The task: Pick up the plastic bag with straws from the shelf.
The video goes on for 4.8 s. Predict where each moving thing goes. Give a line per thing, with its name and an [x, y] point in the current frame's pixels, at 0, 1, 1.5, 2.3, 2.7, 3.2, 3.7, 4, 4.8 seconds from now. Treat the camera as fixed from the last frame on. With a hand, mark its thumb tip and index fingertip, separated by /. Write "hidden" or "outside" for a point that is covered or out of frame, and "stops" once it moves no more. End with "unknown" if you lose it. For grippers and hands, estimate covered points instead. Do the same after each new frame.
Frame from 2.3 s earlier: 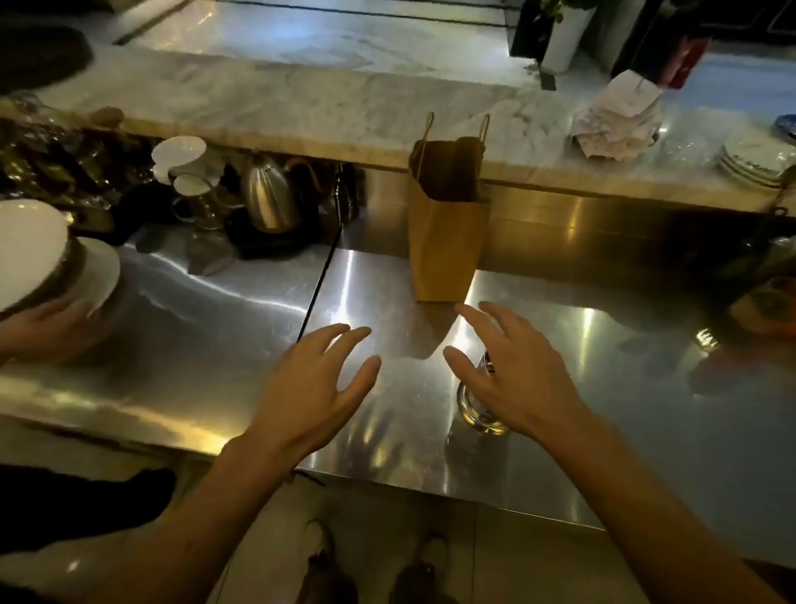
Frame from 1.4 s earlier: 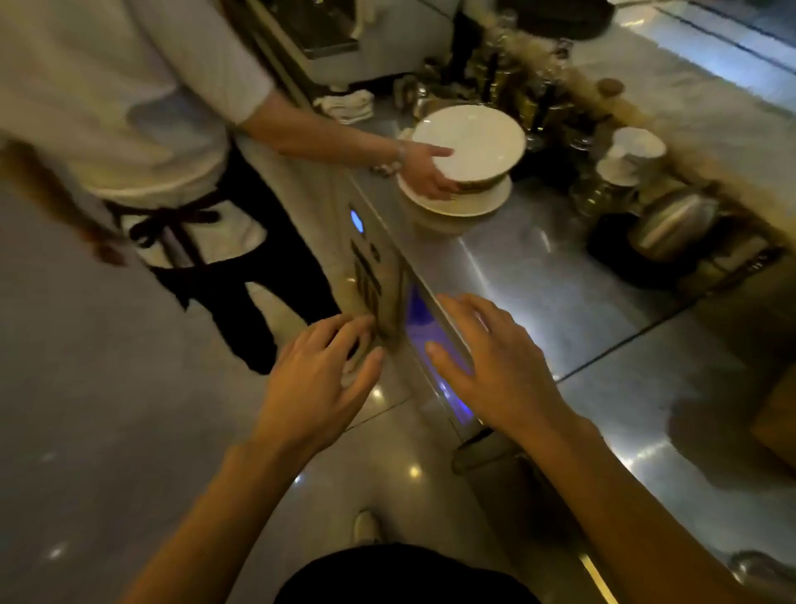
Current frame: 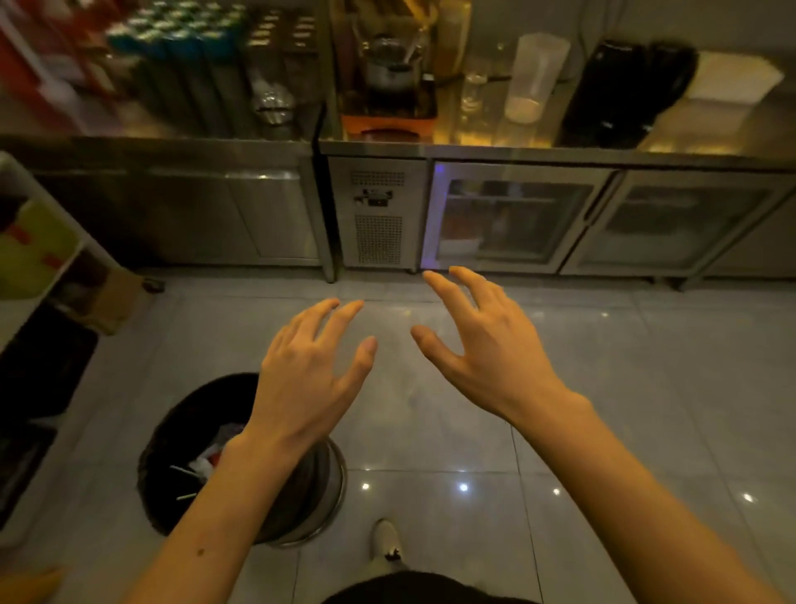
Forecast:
left hand: [361, 330]/[347, 294] [237, 89]/[218, 83] [139, 5]/outside outside outside outside outside outside outside
right hand: [410, 321]/[423, 263] [272, 70]/[266, 42] outside outside outside outside outside outside outside

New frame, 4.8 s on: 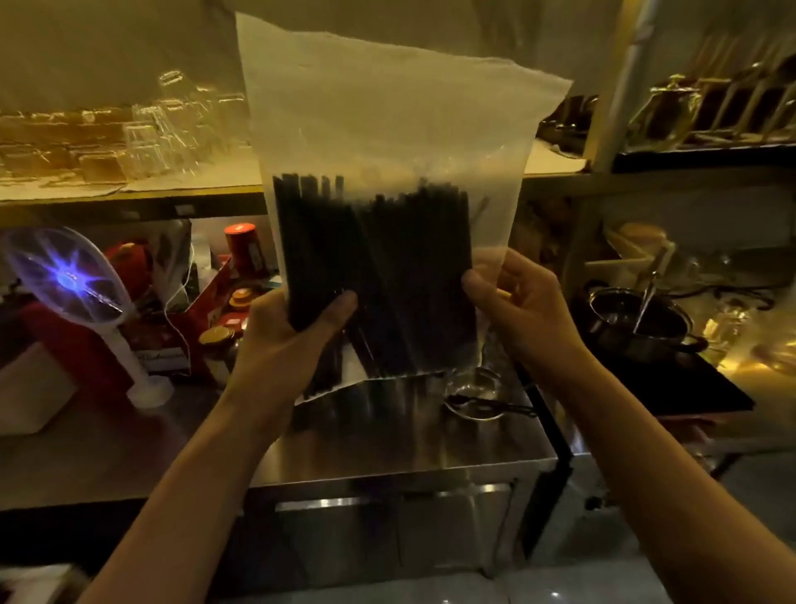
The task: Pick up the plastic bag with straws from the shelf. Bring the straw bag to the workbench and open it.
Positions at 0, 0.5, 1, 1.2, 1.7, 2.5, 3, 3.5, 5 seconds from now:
clear plastic zip bag: [388, 218] [728, 420] outside hidden hidden hidden hidden hidden hidden
bunch of black straws: [379, 284] [724, 492] outside hidden hidden hidden hidden hidden hidden
left hand: [360, 299]/[362, 286] [639, 464]/[642, 443] outside unknown
right hand: [475, 281]/[466, 268] outside unknown

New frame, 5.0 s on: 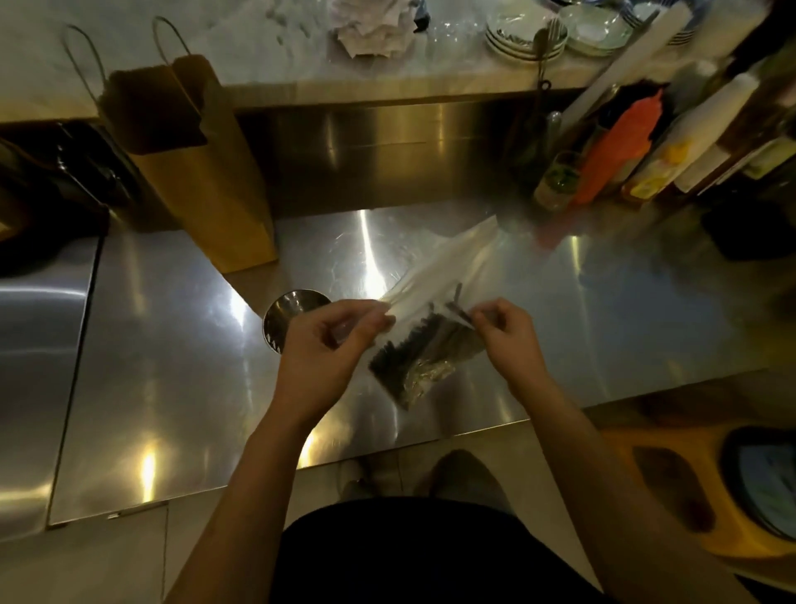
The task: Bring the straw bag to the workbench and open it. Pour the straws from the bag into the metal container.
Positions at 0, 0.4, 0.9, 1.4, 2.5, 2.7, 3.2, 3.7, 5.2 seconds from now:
clear plastic zip bag: [433, 318] [439, 283] [437, 291] [417, 284] [413, 286] [419, 287] [407, 280] [402, 272] [398, 263]
bunch of black straws: [420, 351] [432, 313] [440, 316] [417, 308] [411, 303] [416, 300] [408, 297] [400, 287] [399, 295]
left hand: [383, 313]/[392, 305] [410, 293]/[415, 284] [423, 297]/[423, 288] [410, 280]/[407, 275] [361, 283]/[380, 274] [397, 281]/[405, 266] [403, 264]/[396, 236] [368, 253]/[355, 224] [410, 305]/[373, 283]
right hand: [474, 311]/[468, 313] [455, 259]/[457, 236] [430, 237]/[440, 240] [421, 266]/[431, 238] [451, 266]/[443, 266] [439, 264]/[410, 248] [420, 248]/[391, 230] [447, 224]/[425, 210] [439, 221]/[439, 198]

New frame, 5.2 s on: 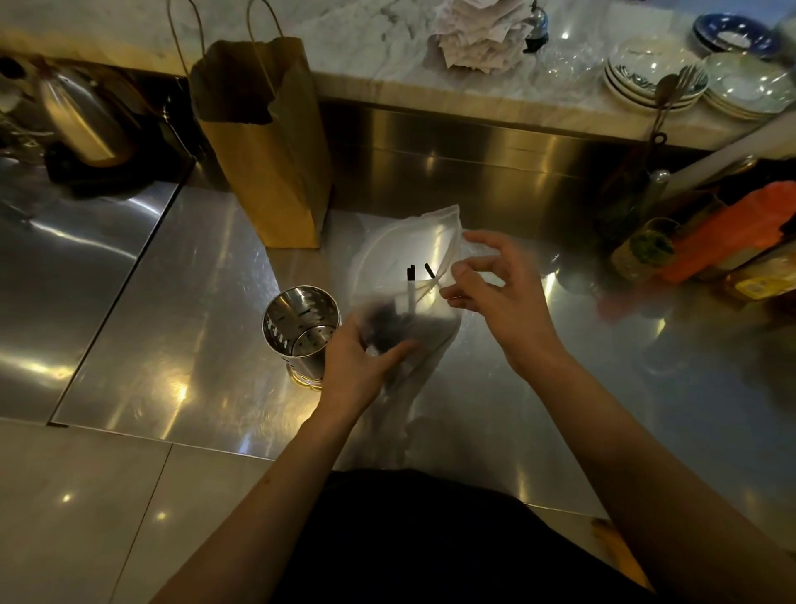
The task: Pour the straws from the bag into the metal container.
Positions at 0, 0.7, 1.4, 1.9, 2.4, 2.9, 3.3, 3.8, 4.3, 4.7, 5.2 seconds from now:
clear plastic zip bag: [408, 293] [430, 266] [415, 229] [396, 223] [395, 226] [398, 233] [403, 215] [397, 206] [425, 204] [442, 210] [416, 221]
bunch of black straws: [398, 326] [427, 317] [406, 287] [395, 284] [395, 284] [398, 292] [375, 281] [368, 267] [385, 263] [388, 261] [390, 285]
left hand: [410, 340]/[383, 304] [379, 290]/[388, 287] [392, 280]/[419, 284] [387, 267]/[423, 270] [386, 269]/[425, 267] [375, 262]/[404, 277] [398, 277]/[388, 256] [406, 287]/[386, 255] [422, 277]/[399, 242] [419, 264]/[411, 235] [417, 277]/[398, 247]
right hand: [461, 262]/[470, 237] [492, 267]/[478, 279] [441, 232]/[449, 242] [440, 241]/[446, 244] [440, 247]/[445, 246] [443, 254]/[445, 252] [475, 241]/[477, 220] [479, 225]/[464, 221] [498, 218]/[479, 223] [506, 223]/[491, 225] [486, 229]/[472, 227]

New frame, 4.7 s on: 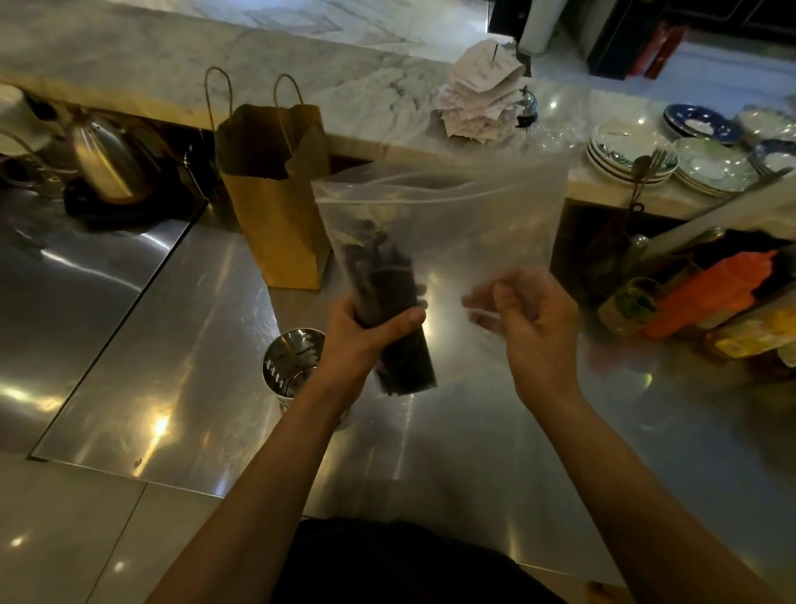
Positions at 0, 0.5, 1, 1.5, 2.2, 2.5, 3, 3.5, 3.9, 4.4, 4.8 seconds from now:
clear plastic zip bag: [442, 268] [417, 276] [411, 267] [409, 275] [399, 290] [396, 286] [417, 301] [430, 306] [447, 308] [442, 311] [430, 299]
bunch of black straws: [389, 311] [390, 333] [393, 324] [386, 334] [384, 353] [387, 354] [407, 370] [444, 371] [467, 371] [476, 368] [467, 355]
left hand: [418, 316]/[413, 289] [416, 328]/[398, 298] [403, 338]/[391, 308] [408, 348]/[403, 319] [404, 338]/[396, 319] [384, 328]/[386, 317] [396, 340]/[397, 325] [371, 350]/[382, 340] [384, 368]/[391, 353] [395, 371]/[407, 359] [392, 369]/[404, 351]
right hand: [499, 282]/[486, 283] [481, 287]/[468, 284] [479, 282]/[465, 282] [475, 291]/[462, 288] [463, 336]/[478, 303] [504, 362]/[500, 342] [449, 417]/[458, 371] [493, 389]/[498, 362] [526, 381]/[530, 354] [526, 367]/[530, 343] [515, 349]/[511, 323]

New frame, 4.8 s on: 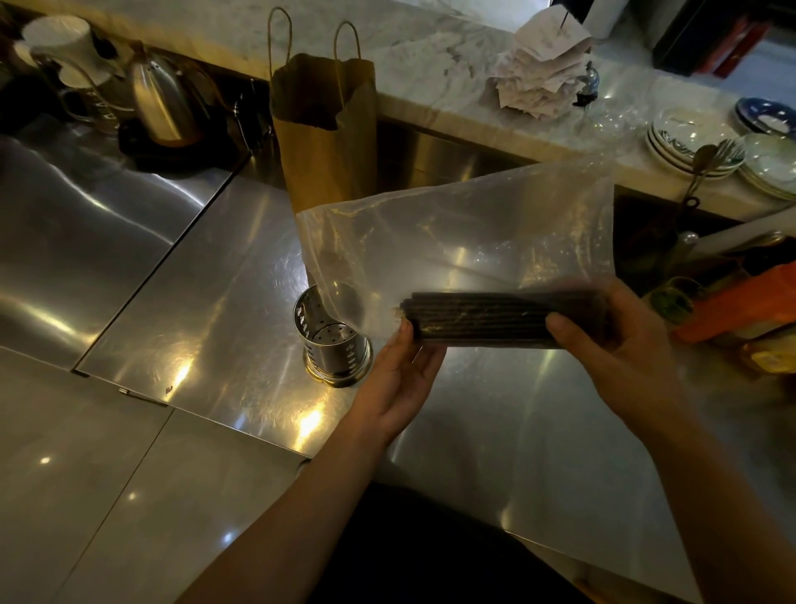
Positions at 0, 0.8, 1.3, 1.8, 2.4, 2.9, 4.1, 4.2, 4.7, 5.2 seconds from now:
clear plastic zip bag: [470, 259] [449, 238] [443, 231] [438, 233] [404, 212] [389, 208] [347, 189] [346, 189] [349, 184] [347, 182]
bunch of black straws: [500, 319] [489, 303] [479, 299] [480, 298] [459, 268] [441, 273] [416, 250] [412, 254] [403, 259] [400, 260]
left hand: [423, 323]/[435, 312] [412, 313]/[426, 302] [407, 310]/[425, 299] [408, 308]/[426, 300] [398, 305]/[419, 295] [384, 301]/[409, 290] [305, 363]/[295, 358] [299, 353]/[283, 342] [322, 340]/[291, 312] [318, 336]/[292, 310]
right hand: [551, 315]/[551, 290] [527, 296]/[535, 262] [526, 290]/[523, 252] [525, 291]/[520, 254] [488, 247]/[487, 206] [471, 240]/[470, 206] [438, 202]/[437, 172] [436, 203]/[435, 175] [438, 203]/[435, 168] [440, 191]/[436, 160]

